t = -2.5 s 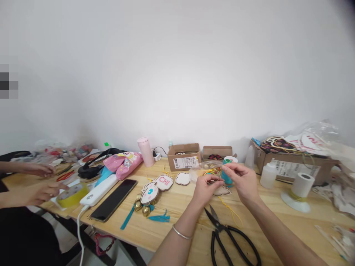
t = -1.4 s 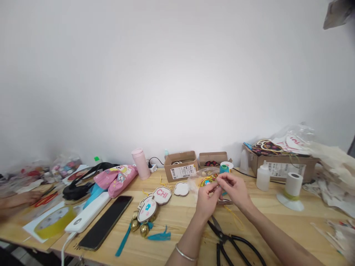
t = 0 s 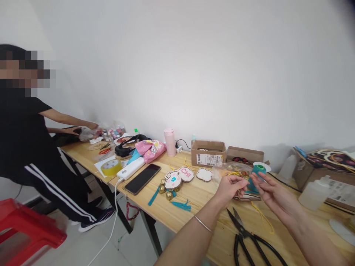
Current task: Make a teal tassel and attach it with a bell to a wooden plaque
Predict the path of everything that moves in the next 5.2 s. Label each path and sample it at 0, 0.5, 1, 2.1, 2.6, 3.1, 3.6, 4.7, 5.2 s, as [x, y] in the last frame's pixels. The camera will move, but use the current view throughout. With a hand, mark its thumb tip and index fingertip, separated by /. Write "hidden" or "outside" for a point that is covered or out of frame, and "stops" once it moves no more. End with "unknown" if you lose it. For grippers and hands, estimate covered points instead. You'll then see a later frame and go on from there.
left hand: [249, 181]/[250, 184] [250, 183]/[250, 186] [251, 183]/[247, 182] [249, 183]/[250, 188] [247, 179]/[248, 177] [245, 176]/[245, 176] [236, 169]/[236, 169] [245, 176]/[244, 174] [245, 176]/[245, 175]
right hand: [258, 183]/[259, 172] [266, 180]/[267, 177] [263, 176]/[262, 171] [249, 182]/[243, 169] [247, 180]/[239, 175] [242, 180]/[237, 175] [243, 180]/[240, 179] [248, 180]/[246, 182] [248, 180]/[245, 182]

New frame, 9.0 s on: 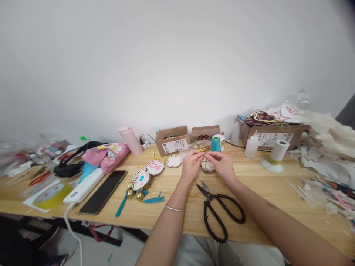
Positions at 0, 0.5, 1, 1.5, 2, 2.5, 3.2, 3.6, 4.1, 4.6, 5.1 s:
left hand: [205, 156]/[208, 153] [204, 156]/[206, 157] [201, 157]/[203, 163] [201, 156]/[201, 159] [201, 156]/[202, 156] stops
right hand: [207, 155]/[206, 154] [206, 157]/[207, 156] [205, 161]/[204, 160] [202, 159]/[199, 160] [203, 159]/[203, 162] [203, 159]/[203, 162] [203, 159]/[203, 161] [203, 159]/[203, 160] [203, 158]/[204, 160] [203, 158]/[204, 160] [202, 159]/[201, 159]

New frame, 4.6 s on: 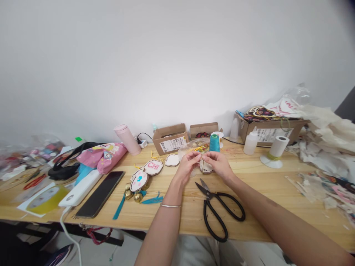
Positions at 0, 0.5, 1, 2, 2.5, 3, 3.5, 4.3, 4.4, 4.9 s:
cloud-shaped wooden plaque with cord: [206, 167] [205, 168] [205, 168] [205, 168] [204, 168] [204, 169] [203, 167] [212, 163] [213, 162] [225, 170]
left hand: [202, 156]/[202, 154] [201, 155]/[201, 154] [201, 155]/[201, 154] [201, 156]/[201, 156] [201, 157]/[200, 157] [200, 157]/[199, 158] [199, 155]/[200, 155] [209, 158]/[209, 156] [209, 158]/[210, 156] [218, 166]/[220, 163]
right hand: [201, 156]/[202, 158] [200, 157]/[199, 158] [200, 157]/[198, 158] [200, 158]/[198, 157] [199, 159]/[198, 160] [198, 160]/[198, 162] [199, 159]/[197, 159] [210, 146]/[209, 147] [211, 145]/[210, 146] [217, 139]/[216, 142]

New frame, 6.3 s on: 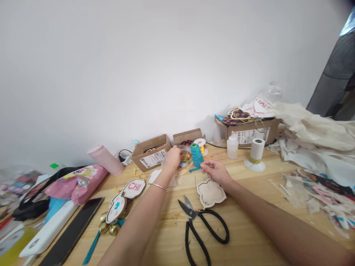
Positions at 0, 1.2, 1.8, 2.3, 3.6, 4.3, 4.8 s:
cloud-shaped wooden plaque with cord: [211, 193] [201, 199] [201, 198] [201, 198] [201, 199] stops
gold bell: hidden [184, 175] [185, 176] [185, 175] [188, 179] stops
left hand: [186, 154]/[185, 155] [182, 173]/[183, 167] [182, 174]/[184, 168] [182, 174]/[184, 168] [187, 180]/[186, 171] [191, 180]/[197, 179] [191, 178]/[198, 178]
right hand: [200, 164]/[202, 166] [192, 181]/[192, 186] [192, 181]/[193, 186] [193, 181]/[194, 186] [193, 181]/[186, 171] [194, 180]/[188, 176] [193, 181]/[187, 175]

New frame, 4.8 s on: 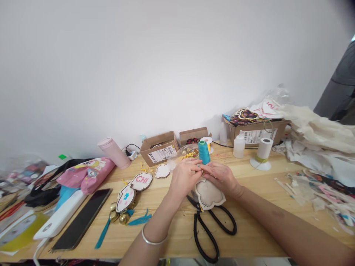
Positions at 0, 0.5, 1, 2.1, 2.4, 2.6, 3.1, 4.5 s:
cloud-shaped wooden plaque with cord: [210, 194] [209, 194] [209, 195] [201, 195] [204, 179] [213, 177] [242, 199] [235, 202]
gold bell: [201, 172] [201, 172] hidden [197, 165] [199, 161] [205, 154] [220, 173] [214, 179]
left hand: [200, 172]/[208, 172] [200, 172]/[201, 163] [198, 170]/[202, 172] [196, 156]/[204, 143] [197, 144]/[202, 137] [200, 152]/[208, 151] [232, 182]/[232, 188] [200, 169]/[204, 168]
right hand: [203, 174]/[197, 169] [203, 175]/[198, 168] [202, 177]/[197, 170] [199, 165]/[195, 160] [198, 156]/[195, 156] [206, 148]/[203, 148] [217, 167]/[217, 171] [211, 172]/[211, 173]

